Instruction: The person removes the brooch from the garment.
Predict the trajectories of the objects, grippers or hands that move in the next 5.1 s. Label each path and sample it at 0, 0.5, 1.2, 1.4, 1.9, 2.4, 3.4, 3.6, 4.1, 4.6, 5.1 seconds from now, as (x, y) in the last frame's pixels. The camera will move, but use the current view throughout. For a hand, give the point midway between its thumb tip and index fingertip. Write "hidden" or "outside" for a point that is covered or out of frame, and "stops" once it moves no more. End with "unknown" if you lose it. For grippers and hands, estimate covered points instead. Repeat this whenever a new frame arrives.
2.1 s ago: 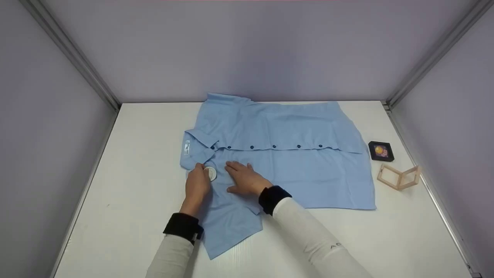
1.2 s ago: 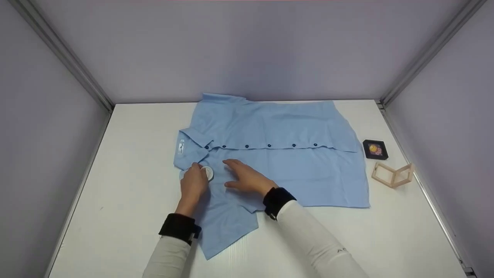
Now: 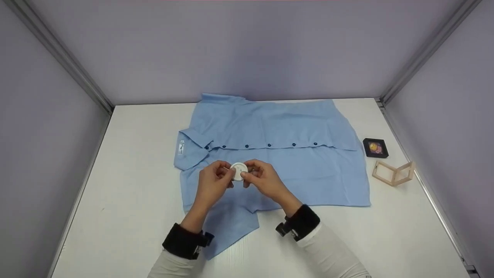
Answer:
round green brooch with white back: (239, 171) (241, 174) (242, 175) (242, 175) (241, 175) (242, 173) (245, 173) (248, 173) (265, 171) (296, 165) (325, 160)
left hand: (233, 169) (236, 171) (237, 171) (237, 172) (236, 172) (236, 170) (238, 172) (241, 175) (244, 180) (233, 184) (225, 187)
right hand: (239, 171) (241, 172) (242, 172) (241, 173) (241, 173) (244, 170) (249, 176) (252, 174) (269, 169) (299, 164) (326, 160)

